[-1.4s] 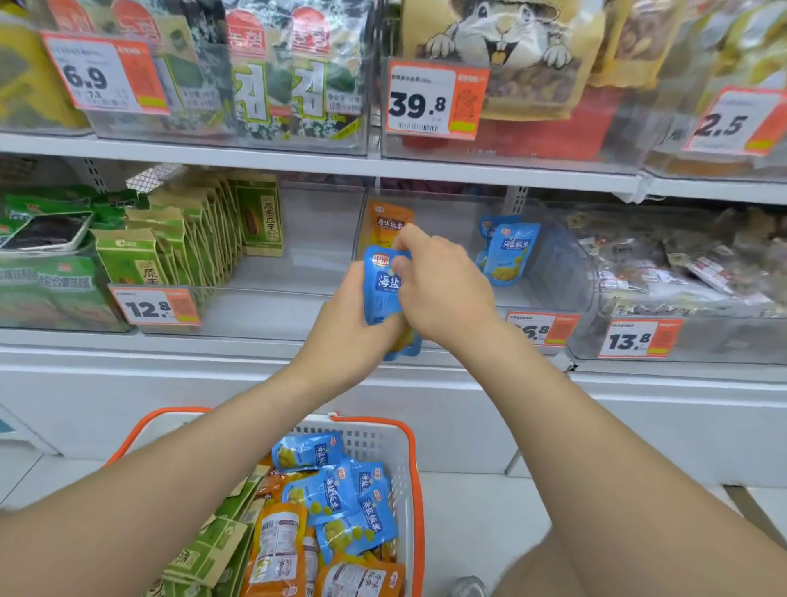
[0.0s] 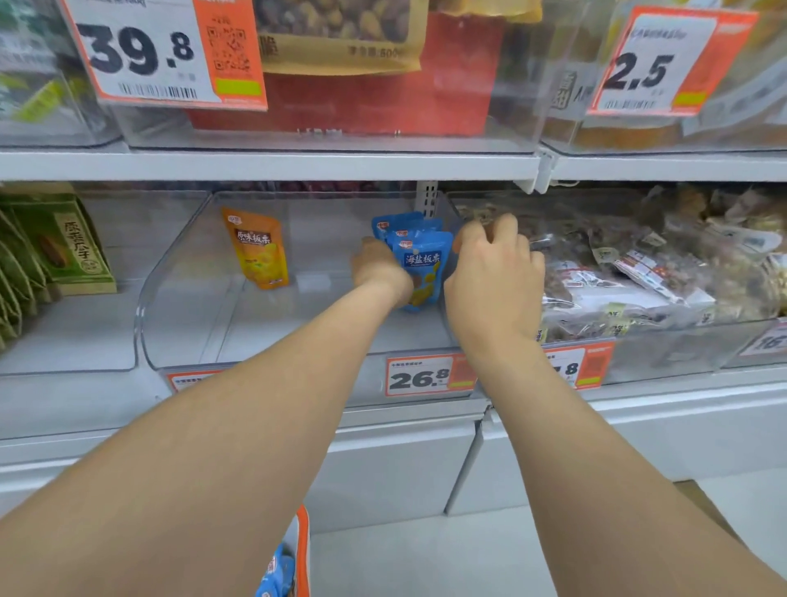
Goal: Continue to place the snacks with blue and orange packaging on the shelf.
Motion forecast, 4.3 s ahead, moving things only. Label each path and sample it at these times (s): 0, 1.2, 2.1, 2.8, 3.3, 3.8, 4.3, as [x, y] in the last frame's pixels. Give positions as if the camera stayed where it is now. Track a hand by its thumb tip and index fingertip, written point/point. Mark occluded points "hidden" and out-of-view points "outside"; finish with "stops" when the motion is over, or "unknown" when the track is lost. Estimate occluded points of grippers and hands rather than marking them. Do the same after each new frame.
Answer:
blue snack pouch: [421, 268] [373, 300] stops
blue snack pouch: hidden hidden hidden hidden outside [98, 465] [351, 265]
left hand: [415, 277]/[389, 259] [105, 502]/[94, 480] outside outside [167, 514]/[182, 517] [251, 347]/[246, 309] [379, 276]/[355, 263]
right hand: [482, 272]/[475, 252] [178, 569]/[207, 548] outside outside outside/[230, 545] [274, 343]/[253, 344] [407, 266]/[402, 285]

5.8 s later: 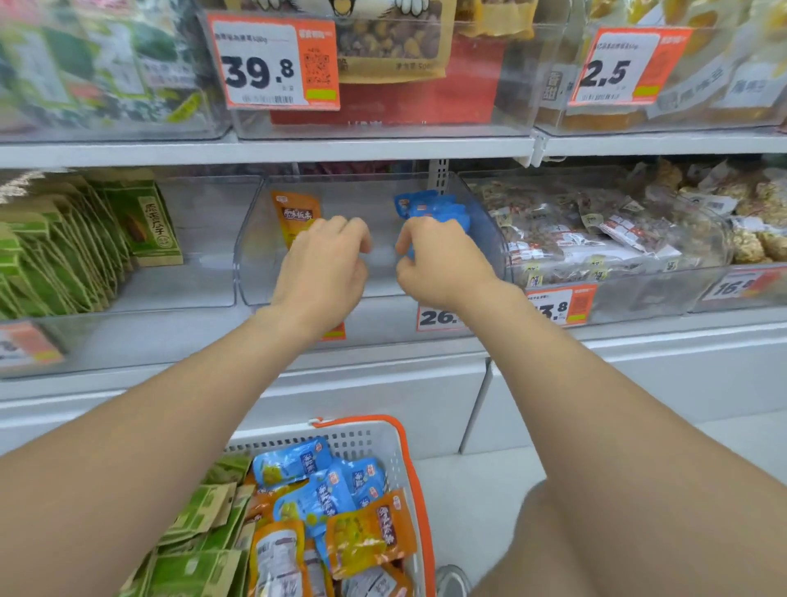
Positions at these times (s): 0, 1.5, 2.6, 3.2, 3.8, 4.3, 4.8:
blue snack pouch: [293, 463] [311, 486] [358, 318] [424, 254] [450, 255] [438, 258] [438, 258]
left hand: [355, 261]/[361, 251] [303, 506]/[317, 466] [362, 306]/[356, 283] [419, 258]/[404, 238] [444, 256]/[426, 238] [416, 255]/[398, 239] [287, 392]/[289, 391]
right hand: [409, 260]/[406, 252] [296, 452]/[292, 430] [377, 299]/[384, 269] [492, 248]/[483, 213] [490, 251]/[485, 217] [453, 250]/[441, 246] [336, 399]/[322, 409]

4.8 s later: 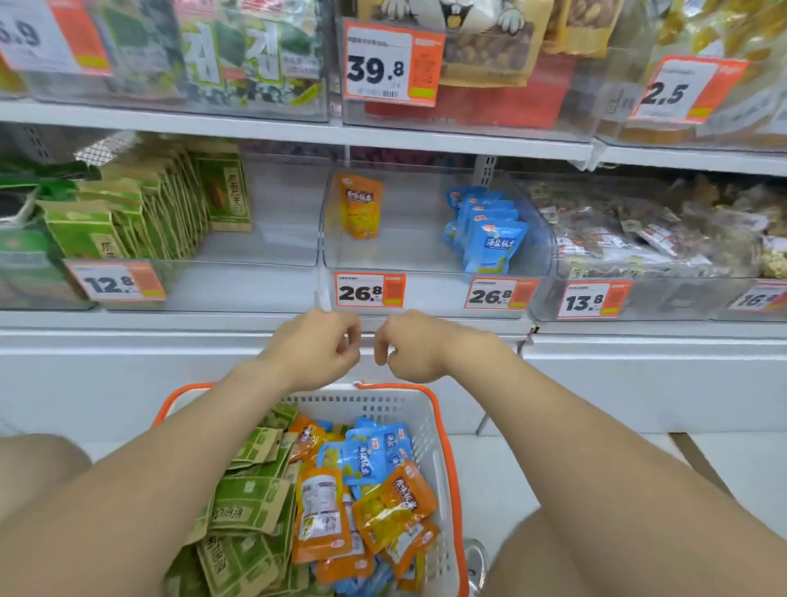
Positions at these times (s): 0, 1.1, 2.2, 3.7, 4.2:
orange snack pouch: [393, 503] [408, 504] [364, 331] [360, 215] [360, 215]
left hand: [354, 345]/[355, 345] [381, 520]/[403, 459] [355, 304]/[365, 305] [326, 246]/[318, 245] [330, 243]/[316, 244]
right hand: [399, 354]/[382, 363] [401, 440]/[406, 446] [368, 317]/[377, 310] [380, 220]/[377, 221] [366, 219]/[373, 222]

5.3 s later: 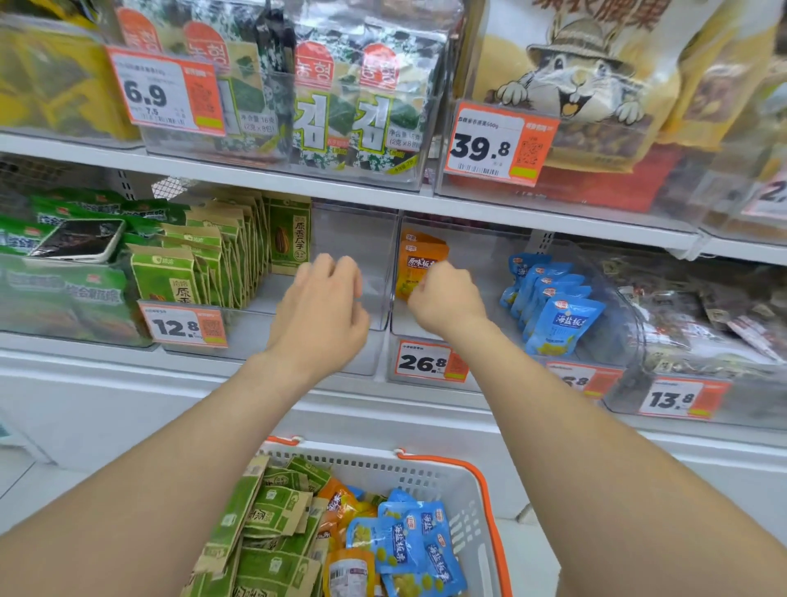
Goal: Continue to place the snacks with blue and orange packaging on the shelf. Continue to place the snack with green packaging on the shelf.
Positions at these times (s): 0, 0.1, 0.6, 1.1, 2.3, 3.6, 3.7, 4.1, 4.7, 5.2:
green sunflower seed packet: [277, 576] [277, 576] [277, 576] outside [330, 411] [296, 248] [291, 248] [288, 233] stops
left hand: [356, 307]/[355, 296] [356, 323]/[349, 318] [311, 517]/[300, 510] outside/[311, 552] [335, 336]/[355, 362] [225, 276]/[230, 256] [218, 288]/[217, 251] [214, 272]/[198, 239] [209, 277]/[211, 245] [231, 285]/[225, 283]
right hand: [423, 291]/[426, 296] [418, 292]/[424, 304] [375, 497]/[375, 501] [336, 491]/[343, 493] [368, 341]/[363, 348] [314, 233]/[328, 240] [309, 235]/[319, 240] [302, 229]/[308, 225] [289, 250]/[312, 249] [272, 273]/[260, 275]

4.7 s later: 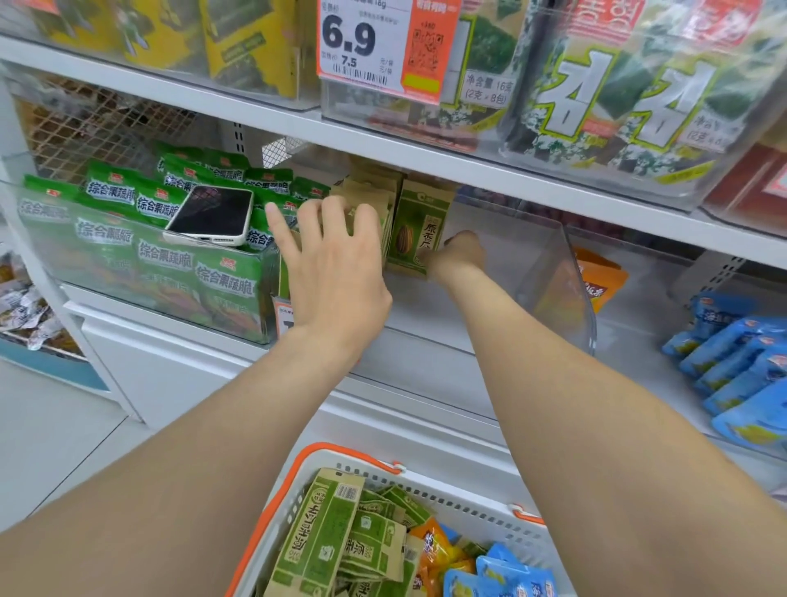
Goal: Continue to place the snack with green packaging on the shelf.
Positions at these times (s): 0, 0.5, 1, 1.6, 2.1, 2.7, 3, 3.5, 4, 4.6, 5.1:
green sunflower seed packet: [375, 544] [375, 544] [375, 544] [375, 544] [375, 544] [375, 544] [385, 526] [437, 454] [446, 420] [444, 258] [422, 239]
green sunflower seed packet: [316, 534] [316, 534] [316, 534] [316, 534] [321, 549] [330, 577] [347, 542] stops
left hand: [354, 280]/[362, 240] [402, 304]/[398, 302] [386, 550]/[368, 509] [382, 502]/[373, 498] [379, 505]/[378, 491] [377, 500]/[375, 484] [364, 473]/[371, 448] [404, 375]/[419, 394] [414, 327]/[426, 337] [370, 298]/[376, 264] [363, 294]/[368, 292]
right hand: [421, 247]/[444, 249] [445, 291]/[424, 289] [436, 553]/[413, 538] outside outside/[289, 587] outside/[318, 578] [385, 513]/[375, 508] [477, 426]/[434, 417] [490, 382]/[460, 393] [474, 237]/[487, 241] [438, 239]/[451, 234]

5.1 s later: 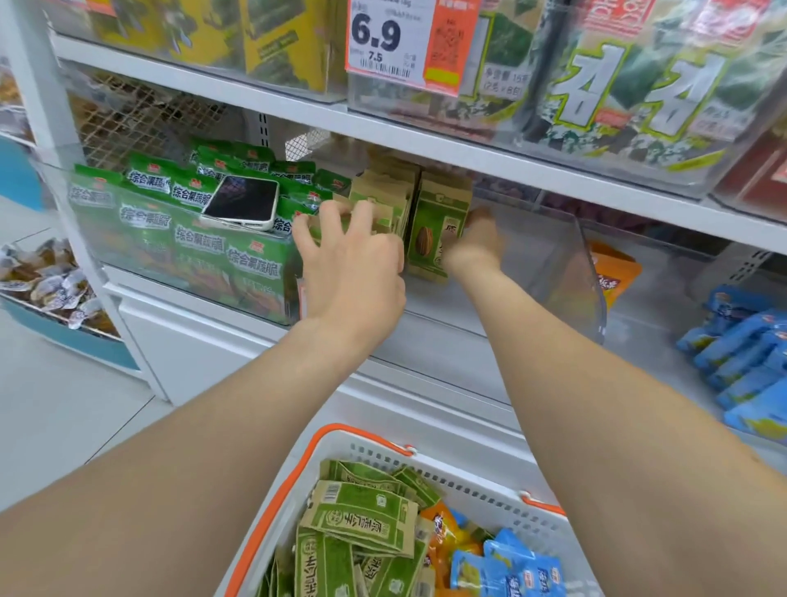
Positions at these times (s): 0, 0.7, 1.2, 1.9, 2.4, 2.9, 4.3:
green sunflower seed packet: outside outside outside outside outside outside [573, 475]
left hand: [381, 277]/[386, 277] [386, 272]/[397, 235] [383, 491]/[375, 467] outside [453, 544]/[447, 546] [479, 454]/[472, 452] [488, 327]/[500, 342]
right hand: [454, 230]/[466, 225] [444, 265]/[444, 266] [464, 490]/[451, 488] outside [474, 569]/[457, 524] [483, 473]/[498, 503] [519, 365]/[511, 357]

